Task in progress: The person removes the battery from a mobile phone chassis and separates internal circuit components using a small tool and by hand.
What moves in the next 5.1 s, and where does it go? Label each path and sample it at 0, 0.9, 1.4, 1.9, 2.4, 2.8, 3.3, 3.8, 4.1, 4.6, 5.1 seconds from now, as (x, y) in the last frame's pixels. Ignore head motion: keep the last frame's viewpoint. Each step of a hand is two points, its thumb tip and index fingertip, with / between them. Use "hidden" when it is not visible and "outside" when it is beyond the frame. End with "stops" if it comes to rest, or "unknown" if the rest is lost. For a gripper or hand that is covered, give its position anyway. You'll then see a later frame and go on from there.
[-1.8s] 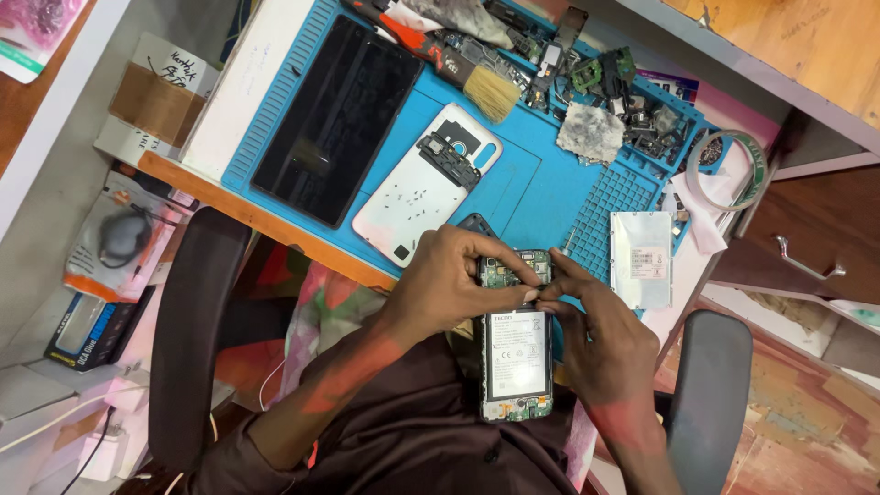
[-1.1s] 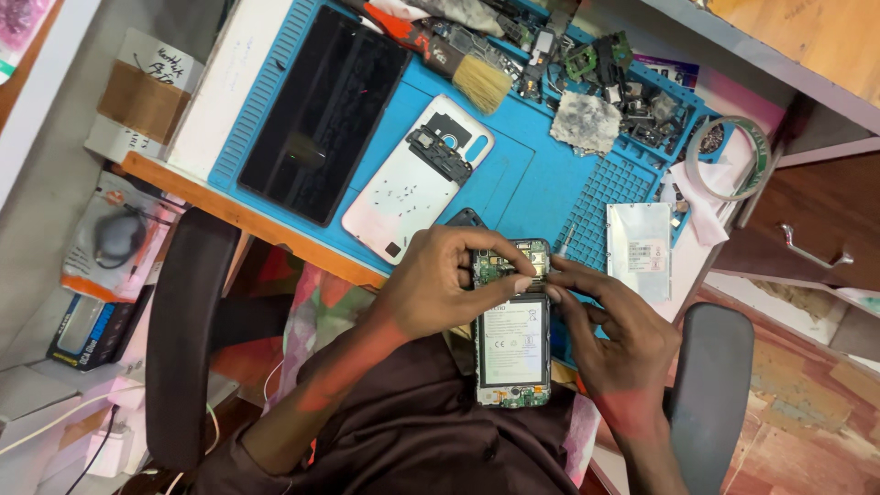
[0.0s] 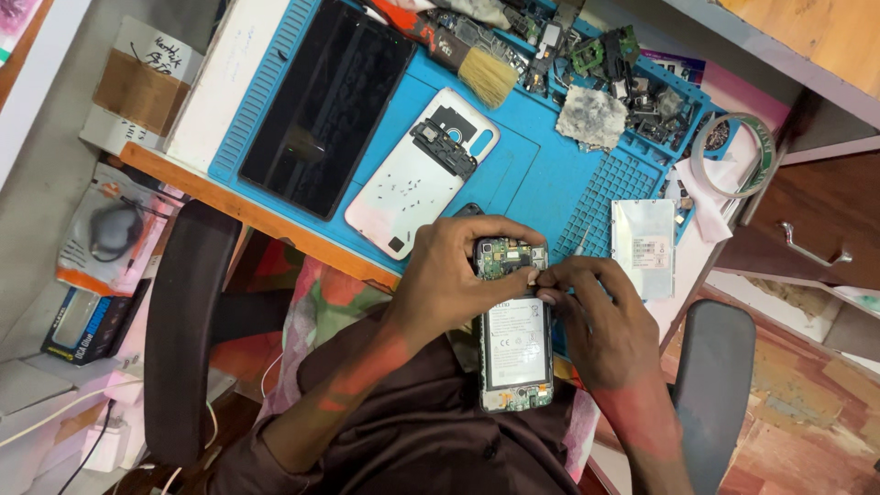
opened phone chassis: (514, 325) (513, 323) (513, 328) (515, 317) (541, 338) (585, 350) (607, 366) (612, 359) (607, 353) (607, 342) (554, 303)
phone battery: (516, 342) (514, 339) (515, 345) (515, 337) (537, 364) (562, 394) (575, 415) (588, 405) (591, 404) (597, 394) (557, 329)
left hand: (531, 276)/(534, 241) (526, 271)/(529, 243) (524, 273)/(527, 244) (538, 287)/(538, 267) (544, 309)/(543, 298) (582, 357)/(577, 354) (602, 377)/(608, 373) (609, 356)/(603, 351) (606, 362)/(617, 347) (619, 379)/(626, 325) (511, 237)/(576, 198)
right hand: (551, 297)/(550, 281) (555, 294)/(549, 270) (559, 296)/(542, 278) (552, 304)/(565, 261) (559, 338)/(585, 290) (595, 397)/(643, 342) (620, 434)/(660, 373) (609, 401)/(642, 343) (639, 364)/(671, 328) (650, 354)/(664, 319) (572, 310)/(611, 272)

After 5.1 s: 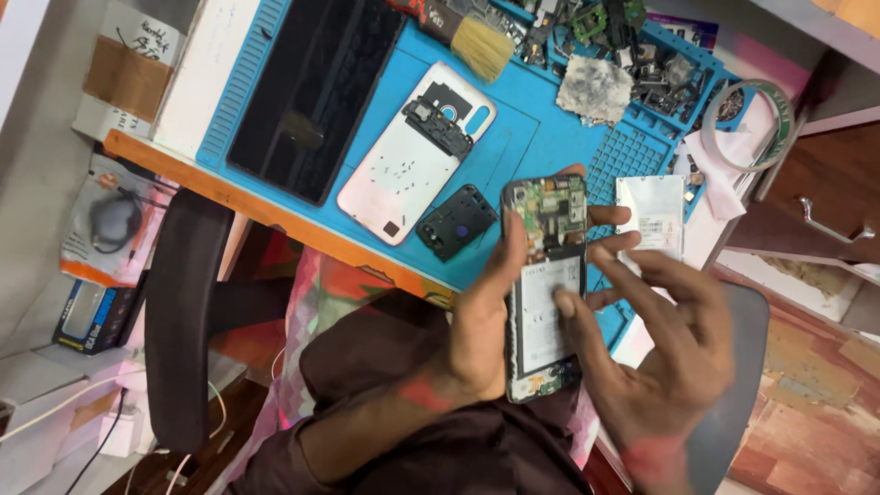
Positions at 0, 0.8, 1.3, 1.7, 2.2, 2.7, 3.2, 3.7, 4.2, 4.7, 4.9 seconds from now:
opened phone chassis: (546, 286) (463, 216) (490, 219) (482, 215) (481, 212) (475, 207) (483, 218) (482, 224) (498, 213) (504, 216) (506, 217)
phone battery: (549, 312) (462, 235) (486, 242) (481, 239) (477, 239) (470, 237) (476, 249) (470, 256) (488, 237) stops
small flat pry tool: hidden hidden (561, 271) (527, 250) (513, 234) (518, 240) (531, 255) (520, 263) (523, 264) (535, 266) hidden
left hand: (499, 217)/(569, 175) (436, 134)/(514, 147) (436, 133)/(543, 138) (424, 138)/(529, 133) (421, 144)/(522, 136) (409, 138)/(527, 135) (411, 134)/(525, 150) (408, 136)/(532, 139) (503, 238)/(492, 109) (515, 246)/(475, 106) (519, 253)/(470, 106)
right hand: (566, 293)/(605, 252) (572, 316)/(581, 284) (578, 279)/(588, 256) (536, 256)/(548, 236) (513, 251)/(529, 243) (526, 254)/(541, 238) (539, 266)/(545, 240) (524, 269)/(527, 260) (532, 267)/(545, 256) (537, 277)/(548, 253) (544, 276)/(551, 250)

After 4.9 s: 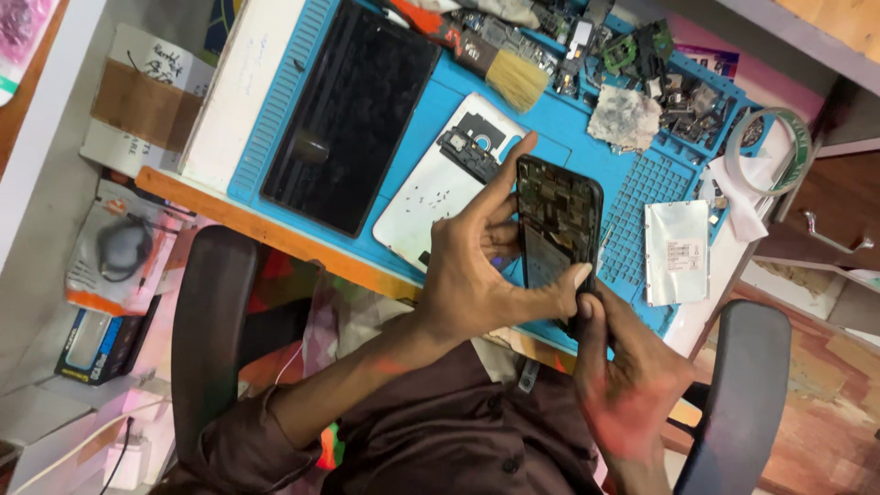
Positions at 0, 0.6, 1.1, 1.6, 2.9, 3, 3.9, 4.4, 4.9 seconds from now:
opened phone chassis: (558, 241) (552, 232) (532, 227) (537, 227) (545, 227) (544, 225) (572, 227) (589, 228) (652, 222)
phone battery: (546, 263) (538, 257) (517, 251) (517, 246) (528, 245) (532, 242) hidden hidden hidden
left hand: (580, 280)/(526, 131) (578, 288)/(515, 130) (555, 265)/(494, 120) (560, 265)/(511, 110) (582, 264)/(491, 123) (577, 256)/(486, 124) (579, 247)/(532, 115) (584, 249)/(553, 112) (588, 290)/(586, 109)
right hand: (592, 297)/(599, 271) (580, 297)/(587, 277) (555, 295)/(565, 284) (550, 289)/(566, 270) (570, 282)/(586, 246) (559, 300)/(565, 263) (572, 292)/(593, 249) (599, 268)/(599, 256) (699, 264)/(693, 252)

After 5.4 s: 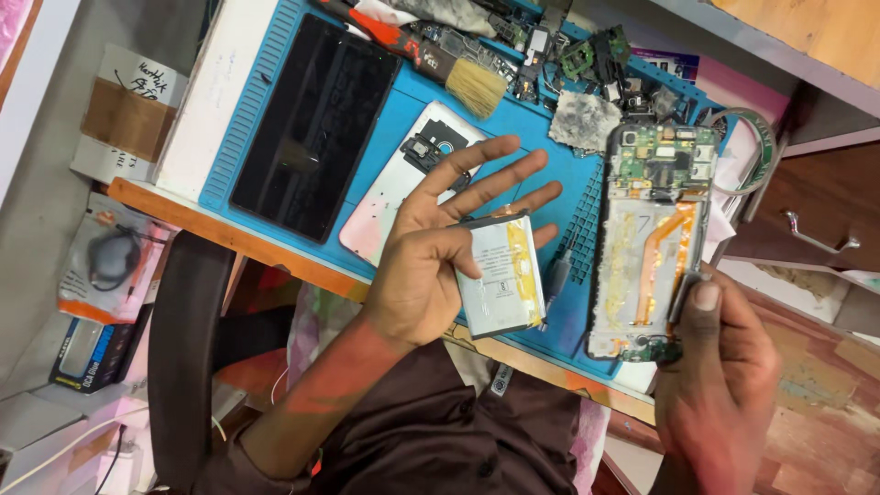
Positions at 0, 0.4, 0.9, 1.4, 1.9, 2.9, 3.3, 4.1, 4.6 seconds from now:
opened phone chassis: (650, 243) (668, 240) (628, 232) (612, 236) (633, 232) (641, 231) (664, 229) (689, 221) (690, 218)
phone battery: (500, 275) (508, 257) (503, 279) (496, 310) (490, 288) (536, 207) (533, 207) (555, 224) (529, 209)
small flat pry tool: (683, 296) (699, 288) (658, 272) (646, 275) (664, 270) (677, 273) (694, 273) (715, 268) (716, 265)
left hand: (473, 266)/(513, 139) (509, 262)/(565, 177) (521, 294)/(508, 275) (464, 298)/(492, 311) (495, 294)/(496, 280) (530, 200)/(546, 192) (537, 205)/(548, 156) (587, 255)/(581, 171) (558, 231)/(541, 171)
right hand: (709, 286)/(668, 275) (722, 287)/(684, 276) (670, 265)/(640, 266) (656, 267)/(639, 264) (673, 261)/(645, 261) (697, 263)/(653, 256) (715, 259)/(673, 245) (739, 263)/(700, 238) (740, 260)/(699, 236)

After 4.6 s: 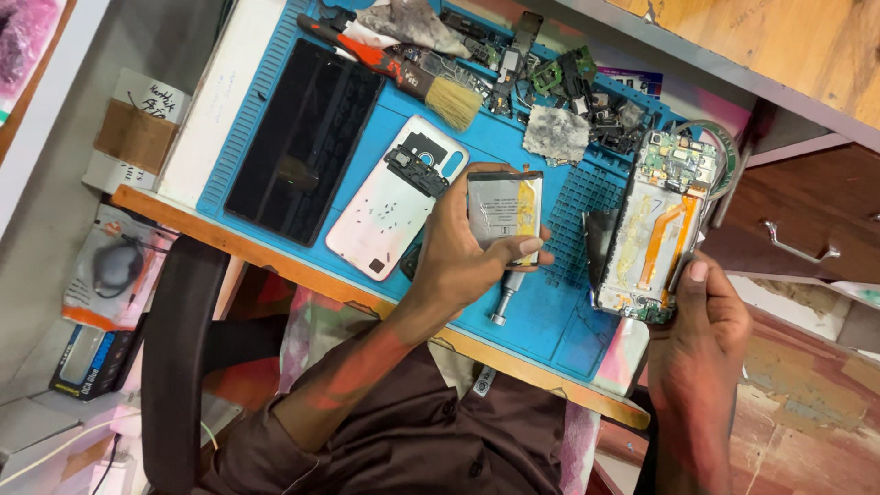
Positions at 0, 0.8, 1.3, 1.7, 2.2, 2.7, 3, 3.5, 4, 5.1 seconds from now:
opened phone chassis: (656, 227) (600, 232) (493, 198) (410, 166) (412, 177) (420, 184) (420, 190) (442, 207) (501, 215) (497, 220)
phone battery: (505, 219) (516, 172) (505, 162) (496, 155) stops
small flat pry tool: (682, 271) (628, 275) hidden hidden hidden hidden hidden hidden hidden hidden
silver precision screwdriver: (512, 282) (512, 282) (512, 282) (512, 282) (522, 271) (544, 268) (554, 261) stops
left hand: (531, 239)/(515, 184) (512, 210)/(532, 175) (466, 232)/(482, 171) (375, 165)/(409, 131) (387, 163)/(419, 135) (370, 163)/(445, 152) (370, 168)/(438, 148) (432, 245)/(437, 158) (459, 296)/(467, 277) (465, 319)/(473, 298)
right hand: (702, 265)/(667, 244) (644, 267)/(614, 252) (591, 247)/(578, 250) (528, 274)/(554, 263) (503, 280)/(543, 270) (516, 274)/(551, 270) (522, 260)/(555, 262) (507, 294)/(498, 260) (528, 276)/(525, 252) (503, 281)/(503, 255)

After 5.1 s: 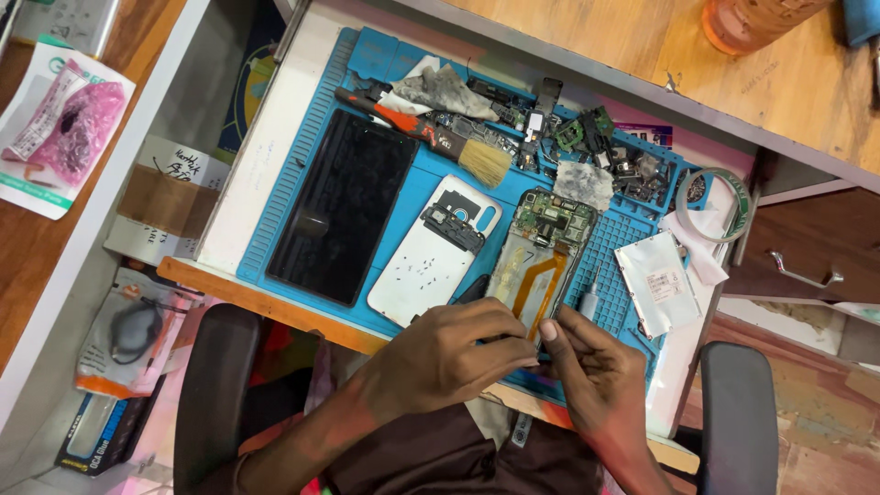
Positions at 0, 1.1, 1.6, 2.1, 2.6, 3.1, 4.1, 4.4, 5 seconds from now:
opened phone chassis: (540, 272) (537, 282) (532, 288) (532, 286) (531, 285) (534, 285) (528, 286) (524, 286) (533, 268)
left hand: (524, 374)/(531, 353) (513, 367)/(533, 345) (512, 370)/(533, 348) (501, 358)/(536, 347) (508, 364)/(529, 347) (522, 365)/(531, 338) (525, 348)/(531, 323) (500, 297)/(508, 282) (508, 303)/(488, 198)
right hand: (547, 330)/(541, 302) (559, 325)/(549, 303) (557, 324)/(541, 310) (557, 323)/(542, 305) (552, 326)/(539, 307) (560, 324)/(545, 304) (554, 331)/(544, 309) (561, 333)/(547, 311) (569, 328)/(540, 289)

